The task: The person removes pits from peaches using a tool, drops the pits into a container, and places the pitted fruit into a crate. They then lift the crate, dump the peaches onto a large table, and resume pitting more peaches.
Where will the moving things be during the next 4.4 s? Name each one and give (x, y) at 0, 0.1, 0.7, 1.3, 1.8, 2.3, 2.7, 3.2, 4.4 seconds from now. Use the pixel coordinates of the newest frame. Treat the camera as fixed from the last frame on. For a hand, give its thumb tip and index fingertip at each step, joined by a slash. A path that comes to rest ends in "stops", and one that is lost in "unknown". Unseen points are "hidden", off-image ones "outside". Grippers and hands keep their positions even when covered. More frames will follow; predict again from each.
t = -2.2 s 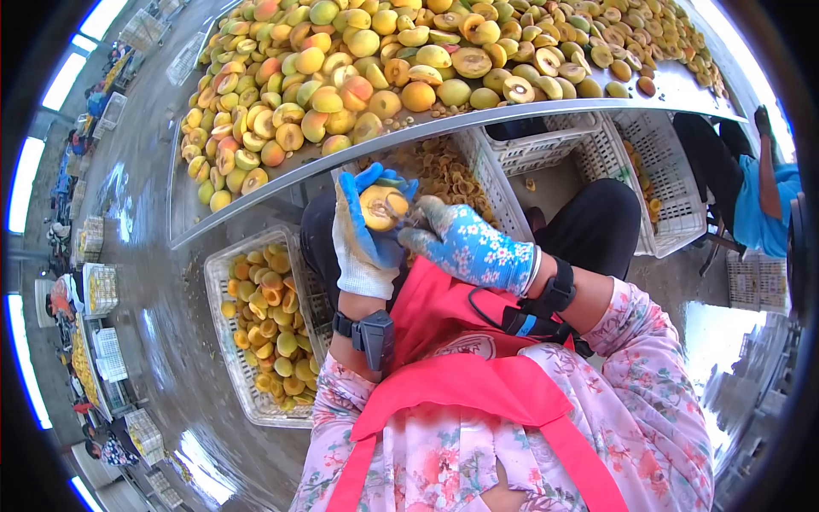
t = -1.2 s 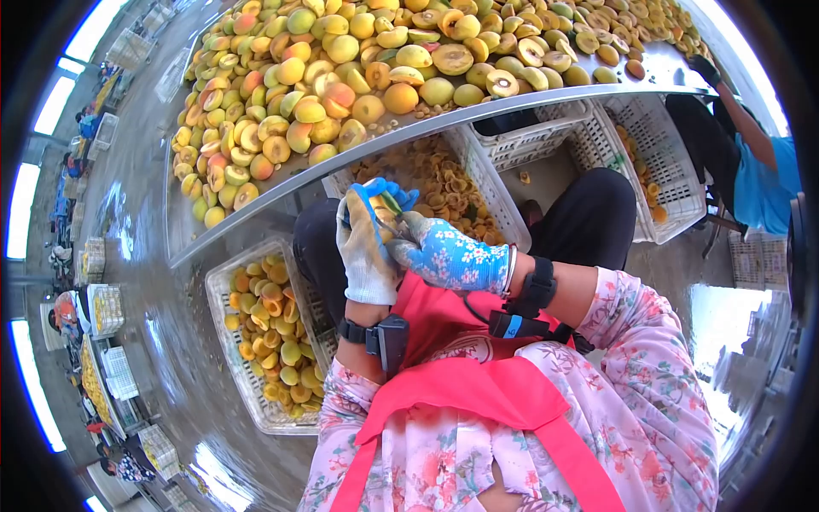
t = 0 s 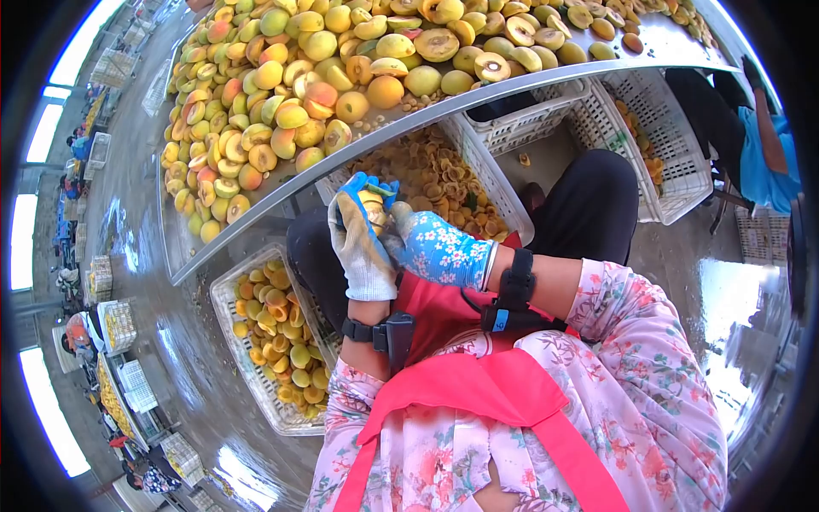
metal pitting tool: (385, 223) (385, 221) (378, 210) (397, 173) (388, 200) (398, 213) hidden hidden (396, 239)
yellow peach half: (372, 209) (373, 208) (369, 205) (379, 204) (376, 200) (389, 197) (394, 196) (392, 197) (390, 214)
left hand: (348, 201)/(358, 182) (343, 203)/(359, 184) (343, 203)/(352, 181) (375, 192)/(373, 178) (386, 192)/(373, 174) (365, 200)/(373, 180) (373, 195)/(385, 178) (371, 197)/(378, 175) (349, 202)/(391, 189)
right hand: (386, 245)/(393, 225) (383, 243)/(391, 227) (383, 233)/(387, 248) (391, 196)/(390, 204) (389, 220)/(397, 222) (395, 227)/(404, 246) (397, 233)/(408, 248) (395, 229)/(404, 247) (402, 241)/(425, 263)

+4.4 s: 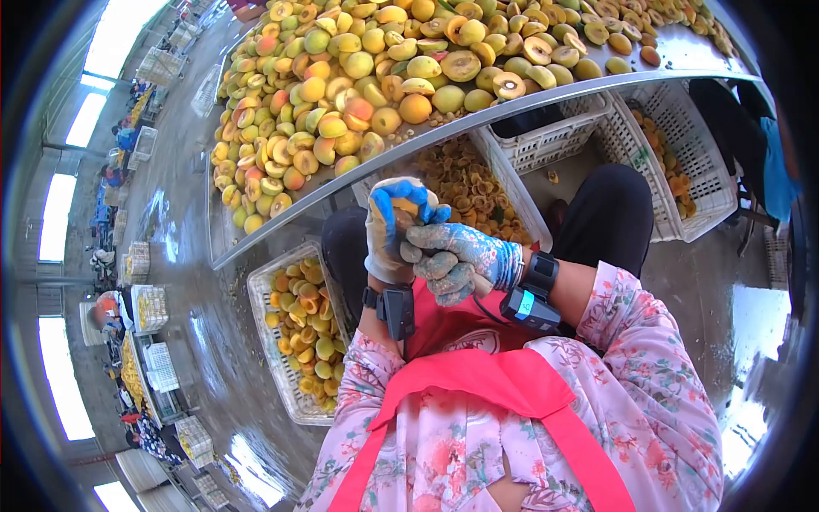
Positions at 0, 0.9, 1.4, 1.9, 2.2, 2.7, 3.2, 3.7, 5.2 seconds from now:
metal pitting tool: (407, 230) (418, 196) (425, 131) (384, 169) (383, 177) (379, 174) (375, 171) (376, 169) (377, 176)
yellow peach half: (372, 146) (372, 146) (366, 149) (373, 166) (374, 170) (370, 168) (375, 161) (376, 159) hidden
yellow peach half: (347, 166) (347, 166) hidden hidden hidden hidden hidden hidden (357, 186)
left hand: (371, 198)/(406, 190) (262, 281)/(258, 274) (359, 146)/(370, 130) (376, 164)/(361, 140) (385, 160)/(368, 146) (344, 147)/(368, 136) (356, 144)/(370, 133) (340, 139)/(368, 130) (346, 159)/(354, 141)
right hand: (412, 233)/(431, 253) (431, 215)/(437, 206) (422, 147)/(424, 149) (387, 186)/(394, 171) (385, 196)/(394, 182) (377, 191)/(388, 186) (383, 172)/(391, 189) (384, 170)/(389, 188) (382, 187)/(389, 173)

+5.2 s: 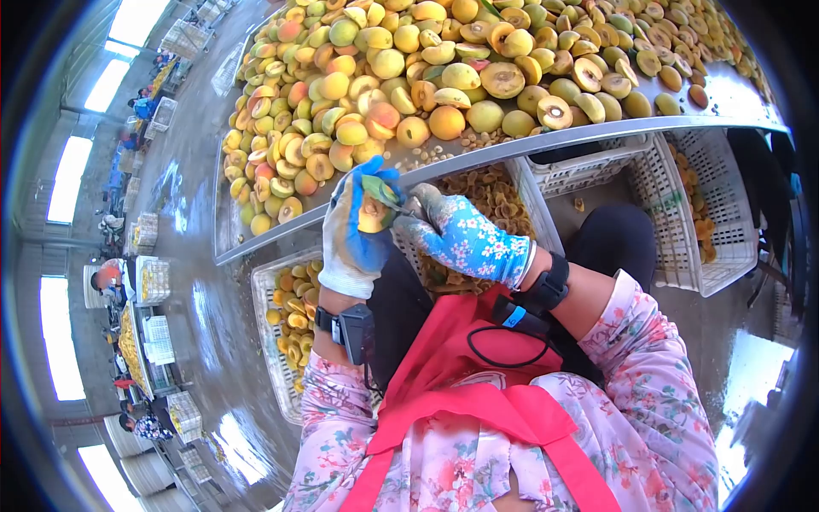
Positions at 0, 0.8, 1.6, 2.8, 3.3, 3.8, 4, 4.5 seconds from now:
metal pitting tool: (398, 210) (426, 202) (412, 213) (411, 229) (448, 257) (450, 232) (416, 203) (403, 222)
yellow peach half: (374, 212) (390, 206) (400, 203) (410, 210) hidden hidden hidden hidden
yellow peach half: (340, 156) (340, 156) (340, 156) (340, 156) (340, 156) (341, 150) (331, 179) (391, 219)
green leaf: (380, 192) (426, 205) hidden hidden hidden hidden hidden hidden
left hand: (364, 185)/(375, 162) (389, 195)/(377, 165) (381, 194)/(390, 171) (376, 202)/(402, 182) (272, 272)/(261, 262) (352, 150)/(338, 132) (311, 167)/(326, 150) (349, 201)/(371, 182)
right hand: (403, 224)/(411, 206) (427, 218)/(432, 206) (403, 234)/(416, 224) (412, 235)/(434, 258) (473, 301)/(461, 254) (456, 257)/(462, 239) (425, 231)/(429, 217) (410, 247)/(421, 231)

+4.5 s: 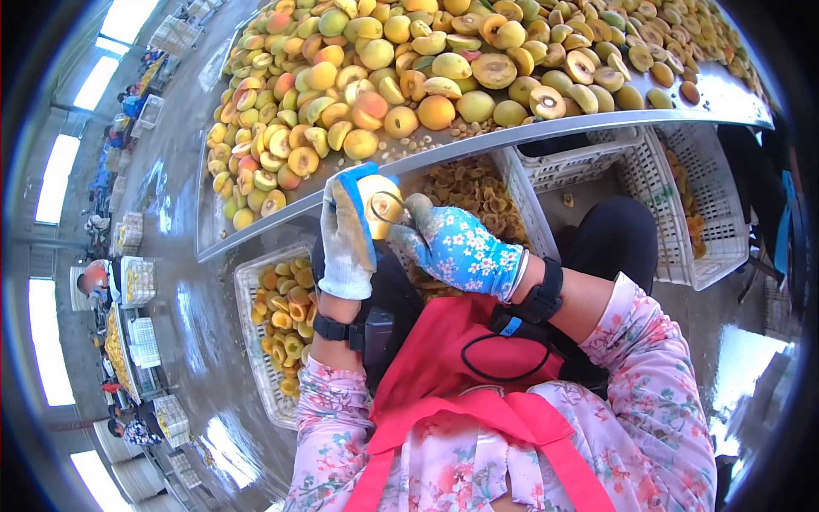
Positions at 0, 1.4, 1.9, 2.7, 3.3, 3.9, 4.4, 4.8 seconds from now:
metal pitting tool: (392, 210) (389, 221) (399, 213) (423, 191) (428, 186) (429, 146) (425, 141) (412, 168)
yellow peach half: (379, 206) (391, 201) (395, 187) hidden hidden hidden hidden hidden
yellow peach half: hidden hidden hidden hidden hidden hidden (361, 136) (378, 181)
left hand: (335, 186)/(358, 168) (344, 175)/(386, 171) (341, 162)/(390, 150) (385, 177)/(410, 174) (306, 177)/(294, 172) (361, 133)/(360, 125) (366, 126)/(357, 117) (353, 160)/(385, 162)
right hand: (399, 236)/(411, 220) (391, 237)/(403, 260) (410, 239)/(406, 239) (424, 207)/(424, 181) (445, 212)/(448, 191) (425, 182)/(435, 168) (420, 173)/(426, 166) (397, 182)/(404, 173)

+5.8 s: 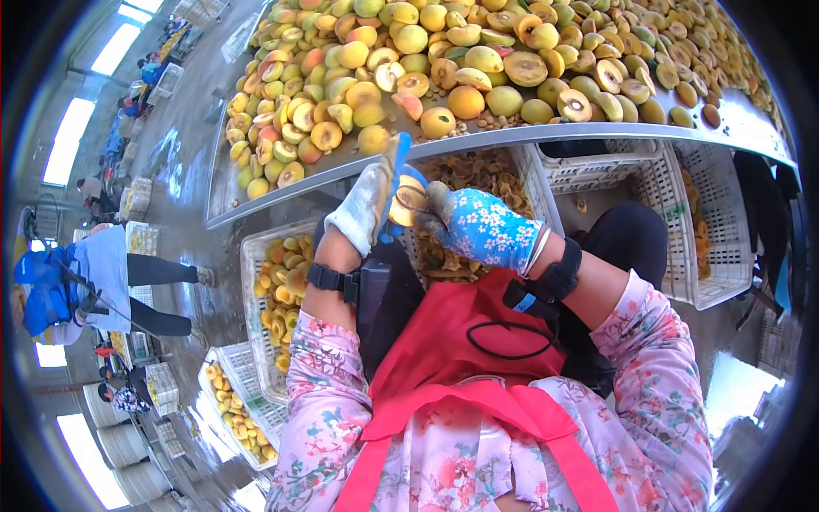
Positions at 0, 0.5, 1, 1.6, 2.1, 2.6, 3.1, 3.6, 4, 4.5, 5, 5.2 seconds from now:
metal pitting tool: (417, 202) (401, 220) (371, 244) (356, 332) (354, 348) (362, 366) (369, 421) (378, 365) (470, 264) (374, 134) (304, 97) (315, 134)
yellow peach half: (407, 200) (412, 218) (364, 248) (345, 328) (348, 332) (354, 349) (369, 372) (383, 267) (254, 330) hidden hidden hidden
left hand: (378, 174)/(400, 189) (408, 158)/(419, 184) (339, 203)/(361, 214) (293, 308)/(363, 291) (303, 316)/(355, 300) (293, 327)/(353, 330) (302, 357)/(378, 346) (315, 248)/(388, 237) (228, 330)/(246, 313) (345, 345)/(340, 344) (347, 347)/(339, 341) (347, 356)/(338, 346)
right hand: (425, 222)/(434, 205) (428, 228)/(432, 222) (407, 234)/(399, 227) (380, 333)/(379, 310) (369, 351)/(375, 331) (373, 375)/(372, 353) (381, 408)/(400, 422) (400, 338)/(404, 352) (473, 266)/(480, 246) (408, 138)/(415, 118) (329, 118)/(314, 90) (353, 137)/(340, 114)

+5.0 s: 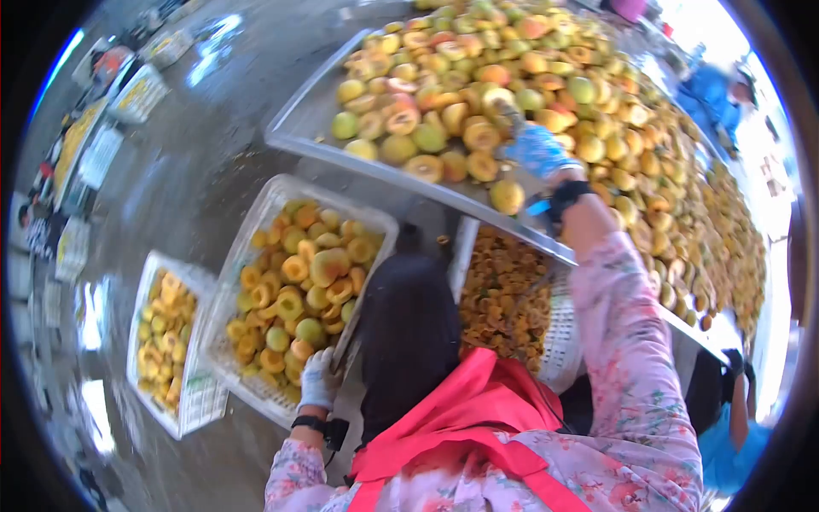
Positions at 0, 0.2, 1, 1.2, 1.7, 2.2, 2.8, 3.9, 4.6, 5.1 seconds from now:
metal pitting tool: (507, 118) (483, 155) (478, 294) (475, 290) (479, 306) hidden hidden hidden hidden hidden
white plastic crate of peach halves: (169, 342) (169, 342) (169, 342) (169, 342) (169, 342) (169, 342) (169, 342) (169, 342) (175, 327) (183, 328)
left hand: (344, 363)/(336, 351) (336, 370)/(330, 356) (338, 367)/(331, 350) (341, 373)/(327, 351) outside outside (109, 495)/(116, 496) unknown
right hand: (498, 150)/(500, 112) (499, 181)/(497, 149) (491, 324)/(489, 315) (498, 320)/(502, 315) (598, 354)/(588, 346) (555, 403)/(551, 387) (149, 303)/(159, 292) (93, 440)/(108, 449) (196, 274)/(210, 260) (195, 276)/(205, 274)

